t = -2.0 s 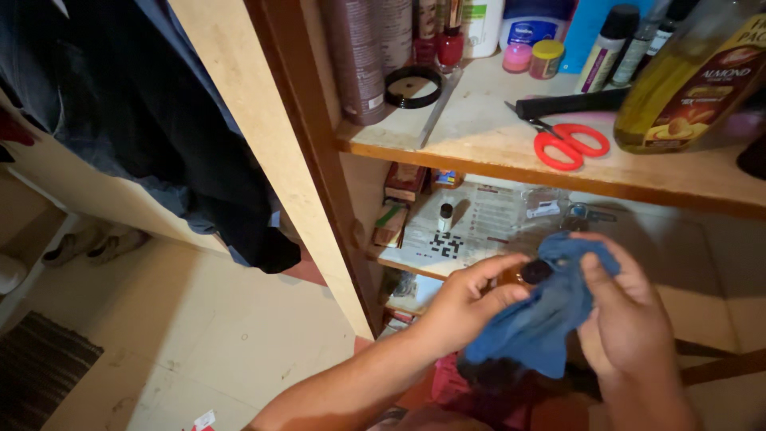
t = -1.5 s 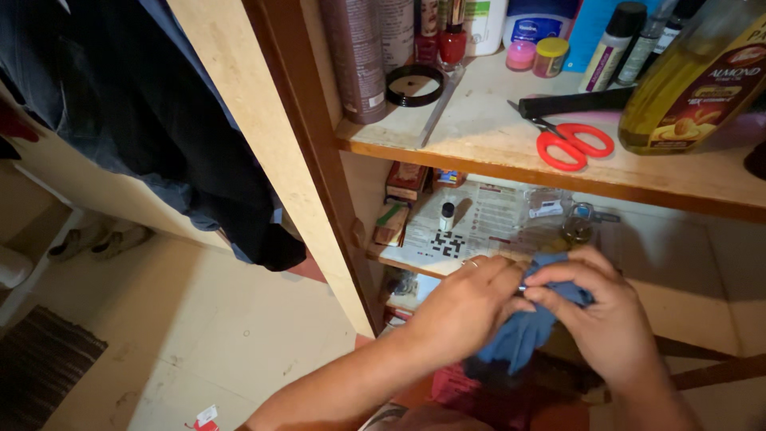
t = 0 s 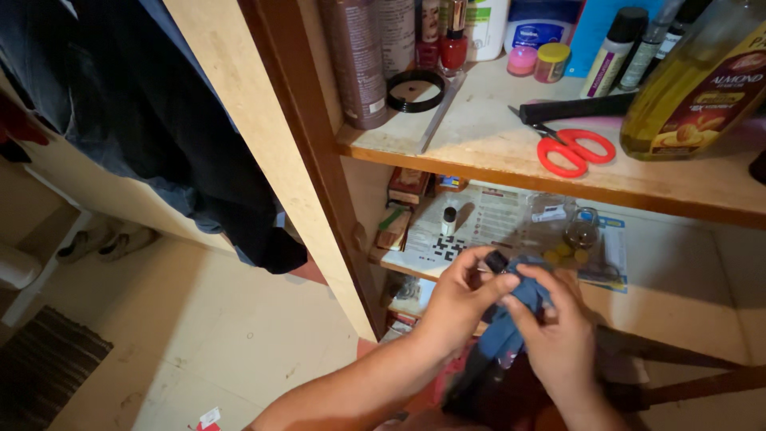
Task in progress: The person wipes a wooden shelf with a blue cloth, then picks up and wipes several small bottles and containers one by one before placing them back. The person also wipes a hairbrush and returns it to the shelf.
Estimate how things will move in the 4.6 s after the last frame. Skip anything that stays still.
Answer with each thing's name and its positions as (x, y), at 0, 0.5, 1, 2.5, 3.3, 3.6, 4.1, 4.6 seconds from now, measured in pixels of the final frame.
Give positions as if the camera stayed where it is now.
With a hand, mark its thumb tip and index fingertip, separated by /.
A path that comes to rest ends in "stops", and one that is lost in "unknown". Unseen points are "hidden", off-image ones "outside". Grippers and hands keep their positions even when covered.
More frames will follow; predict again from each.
blue cloth: (512, 314) (511, 319) (518, 321) (533, 321) (520, 288) (502, 307) (523, 298) (509, 296)
small amber bottle with black cap: (493, 266) (500, 294) (429, 228) hidden (430, 224) stops
white tube bottle with purple stripe and black cap: (612, 54) (612, 54) (612, 54) outside (518, 202) (495, 253) hidden hidden
left hand: (514, 284)/(507, 260) (505, 305)/(505, 282) (433, 238)/(429, 217) outside (494, 290)/(511, 261) (498, 272)/(497, 233) (503, 308)/(517, 285) (497, 299)/(504, 287)
right hand: (514, 300)/(530, 268) (523, 300)/(526, 278) (541, 289)/(549, 271) (565, 289)/(568, 267) (548, 289)/(528, 279) (523, 323)/(510, 320) (536, 272)/(530, 257) (525, 282)/(521, 248)

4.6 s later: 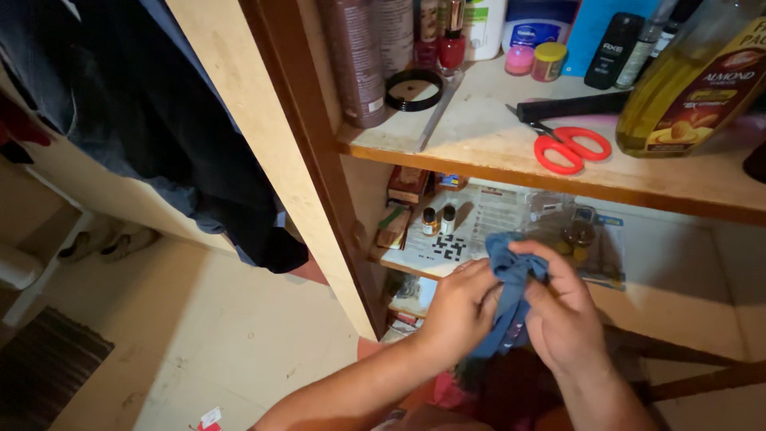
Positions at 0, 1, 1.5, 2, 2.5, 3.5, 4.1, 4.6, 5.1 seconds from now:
blue cloth: (507, 293) (478, 296) (502, 315) (533, 295) (540, 335) (563, 347) (459, 289) (485, 274) (428, 283)
white tube bottle with purple stripe and black cap: hidden hidden hidden hidden hidden hidden (482, 214) (536, 221) (586, 225)
left hand: (496, 296)/(503, 284) (471, 265)/(476, 254) (504, 284)/(513, 292) (519, 325)/(529, 292) (535, 345)/(547, 316) (489, 210)/(486, 199) (452, 283)/(464, 258) (489, 272)/(480, 263) (508, 275)/(501, 267)
right hand: (524, 279)/(519, 246) (488, 293)/(490, 259) (532, 291)/(534, 277) (539, 295)/(536, 275) (556, 304)/(540, 293) (590, 312)/(570, 301) (515, 250)/(508, 234) (550, 234)/(561, 213) (710, 242)/(719, 228)

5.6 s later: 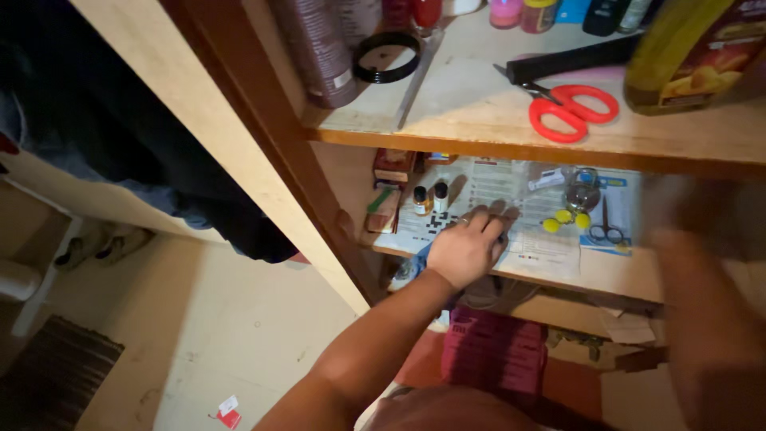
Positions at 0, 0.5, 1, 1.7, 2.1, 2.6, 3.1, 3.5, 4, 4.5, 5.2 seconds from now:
small amber bottle with black cap: (420, 200) (428, 198) (531, 190) (676, 179) stops
white tube bottle with purple stripe and black cap: (646, 180) (716, 179) (716, 179) hidden hidden hidden hidden hidden hidden hidden hidden
small scissors in blue card pack: (607, 215) (607, 215) (607, 215) (607, 215) (607, 215) (607, 215) (607, 215) (616, 209) (701, 224) (705, 222) (708, 219)
right hand: (630, 170)/(629, 159) (433, 197)/(420, 181) (703, 185)/(717, 180) (711, 165)/(722, 155) (682, 192)/(690, 182) (651, 194)/(666, 183) (632, 203)/(634, 192) (605, 227)/(618, 204) (685, 258)/(694, 266) (659, 245)/(677, 242) (663, 242)/(678, 242)

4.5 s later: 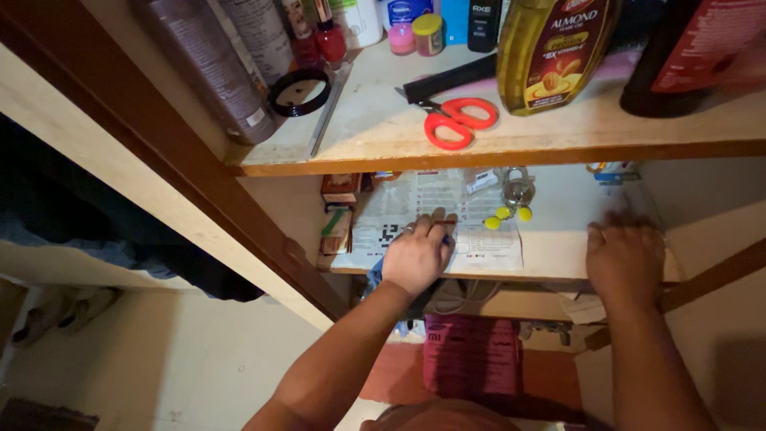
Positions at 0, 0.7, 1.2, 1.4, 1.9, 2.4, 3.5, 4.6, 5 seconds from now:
blue cloth: (377, 274) (378, 272) (376, 276) (377, 275) (378, 274) (414, 289) (413, 270) (410, 287) (409, 290)
shiny metal trinket with yellow balls: (516, 195) (516, 195) (511, 197) (513, 203) (483, 217) stops
clear plastic packet with white label: (481, 181) (481, 181) (481, 181) (481, 181) (479, 180) (472, 186) (422, 186) (429, 195) (435, 194)
red Navratna oil bottle: (688, 54) (688, 54) (688, 54) (688, 54) (688, 54) (688, 54) (688, 54) (723, 20) outside
left hand: (446, 243)/(442, 232) (446, 243)/(441, 232) (447, 245)/(440, 233) (447, 244)/(439, 230) (447, 243)/(439, 232) (428, 225)/(425, 207) (408, 209)/(387, 187) (424, 208)/(388, 179) (428, 215)/(407, 182)
right hand: (593, 228)/(609, 223) (593, 224)/(607, 223) (503, 202)/(519, 172) (508, 202)/(519, 188) (486, 174)/(496, 157) (479, 189)/(489, 182) (447, 181)/(450, 170) (716, 80)/(746, 58) (681, 38)/outside

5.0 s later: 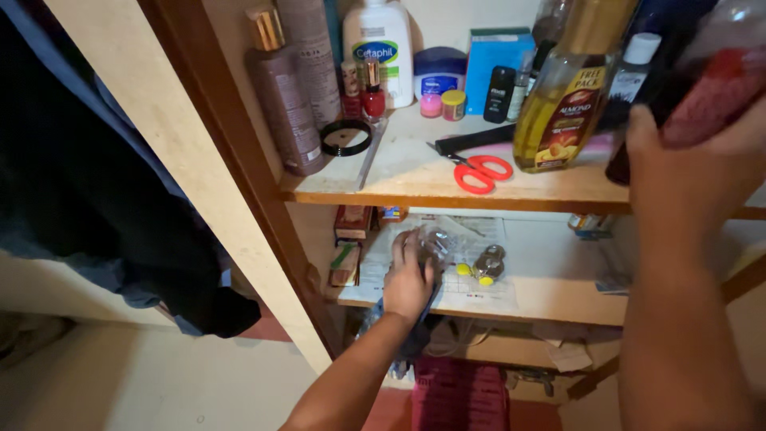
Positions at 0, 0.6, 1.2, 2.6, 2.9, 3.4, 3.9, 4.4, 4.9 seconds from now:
blue cloth: (409, 333) (444, 310) (400, 350) (461, 340) (455, 312) (482, 289) (470, 294) (517, 296) (446, 309)
red Navratna oil bottle: (700, 102) (541, 267) (406, 284) (437, 326) (451, 320) (455, 325) (454, 326) (454, 321) (413, 250)
left hand: (431, 262)/(414, 230) (447, 286)/(455, 260) (396, 275)/(397, 249) (447, 368)/(465, 328) (457, 346)/(455, 319) (464, 352)/(453, 341) (464, 338)/(455, 320) (462, 332)/(461, 292) (372, 242)/(417, 227)
right hand: (643, 139)/(739, 103) (495, 302)/(569, 253) (455, 352)/(437, 327) (467, 321)/(450, 299) (457, 286)/(450, 272) (495, 283)/(515, 255) (489, 264)/(496, 255) (544, 271)/(526, 254) (420, 356)/(420, 327)

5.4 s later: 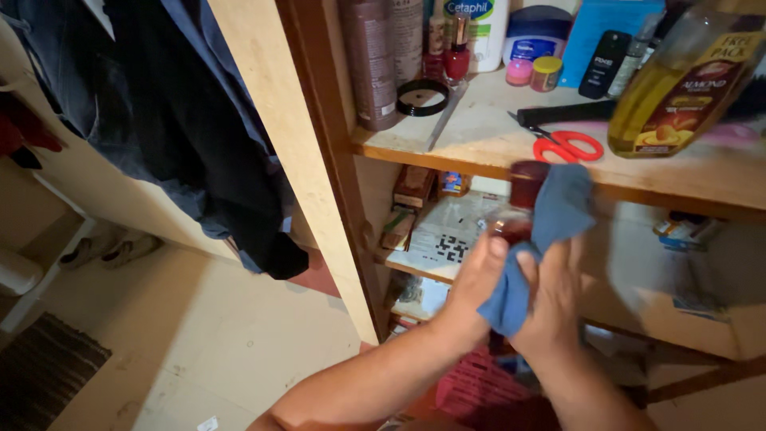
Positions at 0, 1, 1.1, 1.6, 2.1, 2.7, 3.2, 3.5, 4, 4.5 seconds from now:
blue cloth: (541, 239) (497, 292) (494, 292) (496, 300) (516, 278) (478, 293) (511, 238) (490, 268) (476, 266) (489, 281)
red Navratna oil bottle: (512, 239) (442, 202) (442, 202) (468, 210) (529, 218) (476, 218) (463, 295) (428, 328) (444, 302) (458, 279)
left hand: (490, 235)/(528, 223) (454, 209)/(454, 183) (447, 209)/(476, 193) (427, 196)/(501, 189) (488, 247)/(567, 269) (427, 205)/(507, 209) (480, 326)/(500, 253) (469, 329)/(501, 259) (462, 318)/(481, 263) (458, 322)/(471, 260)
right hand: (519, 251)/(550, 198) (478, 324)/(488, 297) (478, 328)/(481, 310) (492, 340)/(475, 328) (476, 327)/(495, 281) (458, 341)/(458, 305) (495, 244)/(534, 194) (479, 247)/(494, 210) (474, 240)/(496, 216) (527, 239)/(520, 231)

